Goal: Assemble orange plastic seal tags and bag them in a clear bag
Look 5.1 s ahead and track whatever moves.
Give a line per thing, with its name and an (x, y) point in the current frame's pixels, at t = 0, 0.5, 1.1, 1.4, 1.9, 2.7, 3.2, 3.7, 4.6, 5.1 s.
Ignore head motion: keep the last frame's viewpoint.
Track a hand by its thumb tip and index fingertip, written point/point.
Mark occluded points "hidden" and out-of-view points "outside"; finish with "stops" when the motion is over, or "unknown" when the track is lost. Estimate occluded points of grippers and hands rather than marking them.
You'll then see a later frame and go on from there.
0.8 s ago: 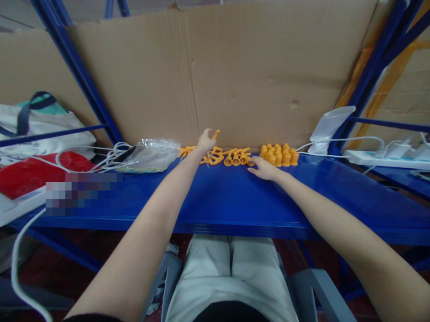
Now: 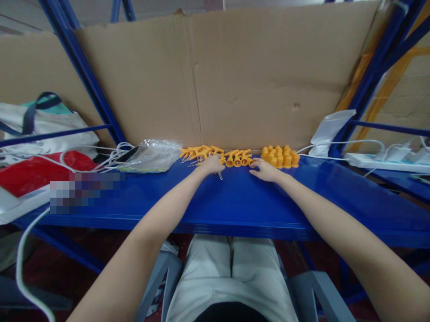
orange T-handle with metal spiral: (220, 170) (219, 173) (219, 173) (222, 173) (228, 176) (227, 166) (228, 165) (227, 165) (232, 167) (230, 164)
orange bell-shaped plastic sleeve: hidden hidden (271, 161) (270, 162) (262, 166) (256, 165) (256, 164) (254, 164) (249, 168) (247, 165)
left hand: (222, 167)/(221, 161) (223, 169)/(218, 169) (218, 171)/(223, 167) (218, 171)/(228, 169) (223, 174)/(230, 174) (221, 167)/(224, 165) (223, 166)/(226, 164) (222, 166)/(225, 164) (229, 169)/(231, 167) (227, 169)/(229, 158)
right hand: (250, 170)/(247, 168) (252, 170)/(248, 166) (267, 166)/(268, 157) (264, 166)/(267, 154) (258, 169)/(258, 167) (255, 169)/(249, 163) (255, 168)/(249, 163) (254, 167)/(247, 161) (248, 172)/(241, 165) (247, 169)/(246, 158)

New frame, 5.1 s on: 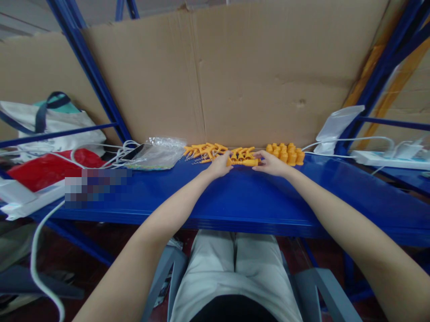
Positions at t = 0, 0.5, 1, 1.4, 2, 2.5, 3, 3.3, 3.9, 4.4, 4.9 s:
right hand: (251, 167)/(250, 156) (249, 159)/(252, 160) (255, 152)/(257, 166) (253, 161)/(253, 159) (251, 155)/(254, 163) (253, 164)/(253, 160) (252, 161)/(256, 166) (252, 158)/(256, 163) (253, 154)/(258, 166) (255, 152)/(258, 166) (253, 158)/(252, 159)

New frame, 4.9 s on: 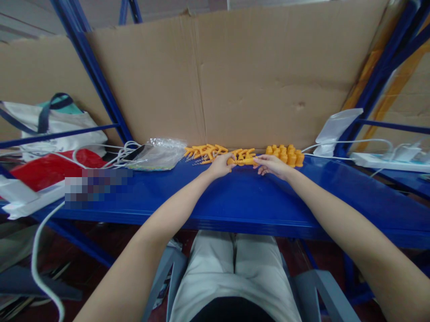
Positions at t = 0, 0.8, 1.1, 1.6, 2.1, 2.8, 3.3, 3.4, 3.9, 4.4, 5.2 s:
orange T-handle with metal spiral: (235, 162) (235, 162) (235, 161) (247, 146) (253, 153) stops
orange bell-shaped plastic sleeve: (249, 161) (249, 162) (249, 160) (262, 150) (262, 157) stops
left hand: (232, 165)/(235, 161) (233, 165)/(235, 161) (234, 166)/(236, 155) (232, 169)/(234, 155) (234, 171)/(234, 158) (230, 164)/(232, 163) (231, 166)/(233, 161) (232, 167)/(234, 161) (237, 169)/(235, 160) (231, 164)/(233, 159) (221, 165)/(224, 161)
right hand: (253, 160)/(252, 161) (252, 160)/(252, 161) (252, 159)/(253, 159) (259, 154)/(259, 146) (262, 159)/(260, 156) (260, 165)/(261, 154) (262, 171)/(264, 157) (261, 172)/(262, 158) (256, 170)/(256, 160) stops

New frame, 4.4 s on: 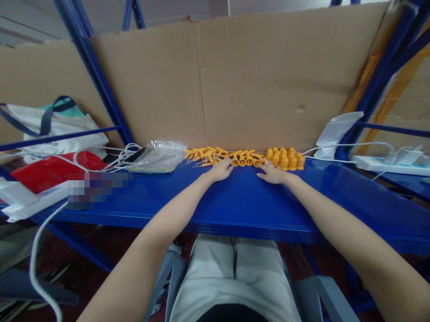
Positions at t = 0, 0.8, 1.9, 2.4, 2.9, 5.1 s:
clear plastic bag with colorful header: (159, 157) (159, 157) (159, 157) (158, 157) (158, 157) (211, 144)
left hand: (231, 167)/(234, 161) (222, 167)/(225, 163) (199, 154)/(201, 149) (186, 163)/(173, 157) (179, 163)/(177, 163) (198, 136)/(202, 138)

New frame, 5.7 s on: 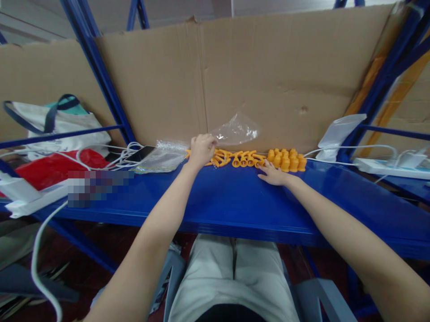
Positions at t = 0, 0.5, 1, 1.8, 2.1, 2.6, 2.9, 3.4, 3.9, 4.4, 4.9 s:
orange T-handle with metal spiral: (255, 157) (255, 157) (255, 157) (256, 153) (244, 149) (243, 164) (243, 166) (241, 169) (241, 170) (239, 177) (227, 177)
orange bell-shaped plastic sleeve: (263, 161) (265, 162) (264, 163) (270, 153) (260, 152) (257, 160) (257, 161) (256, 163) (249, 167) (247, 178) (244, 179)
clear plastic bag with colorful header: (232, 132) (220, 162) (217, 164) (212, 167) (212, 167) (210, 169) (209, 169) (210, 169) (219, 170) (221, 169) (230, 173)
left hand: (212, 146)/(216, 146) (210, 165)/(211, 163) unknown
right hand: (257, 174)/(256, 165) (261, 168)/(260, 162) (262, 166)/(261, 162) (269, 158)/(270, 155) (262, 157)/(258, 150) (259, 162)/(252, 157) (259, 162)/(252, 157) (257, 163)/(251, 158) (249, 167)/(245, 162) (243, 181)/(240, 175) (241, 186)/(239, 181)

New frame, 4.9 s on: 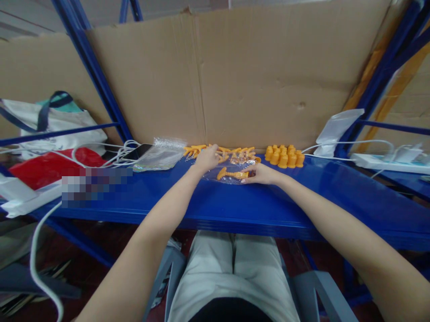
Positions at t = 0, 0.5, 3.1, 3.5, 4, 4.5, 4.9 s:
orange T-handle with metal spiral: (225, 174) (223, 173) (210, 168) (210, 168) (209, 169) (215, 172) (216, 173)
orange bell-shaped plastic sleeve: (242, 175) (240, 175) (225, 172) (225, 172) (224, 173) (225, 176) (225, 177)
left hand: (218, 155)/(218, 153) (197, 167)/(197, 168) unknown
right hand: (239, 182)/(237, 178) (238, 182)/(236, 177) (227, 172)/(227, 175) (227, 172)/(227, 175) (226, 173)/(222, 172) stops

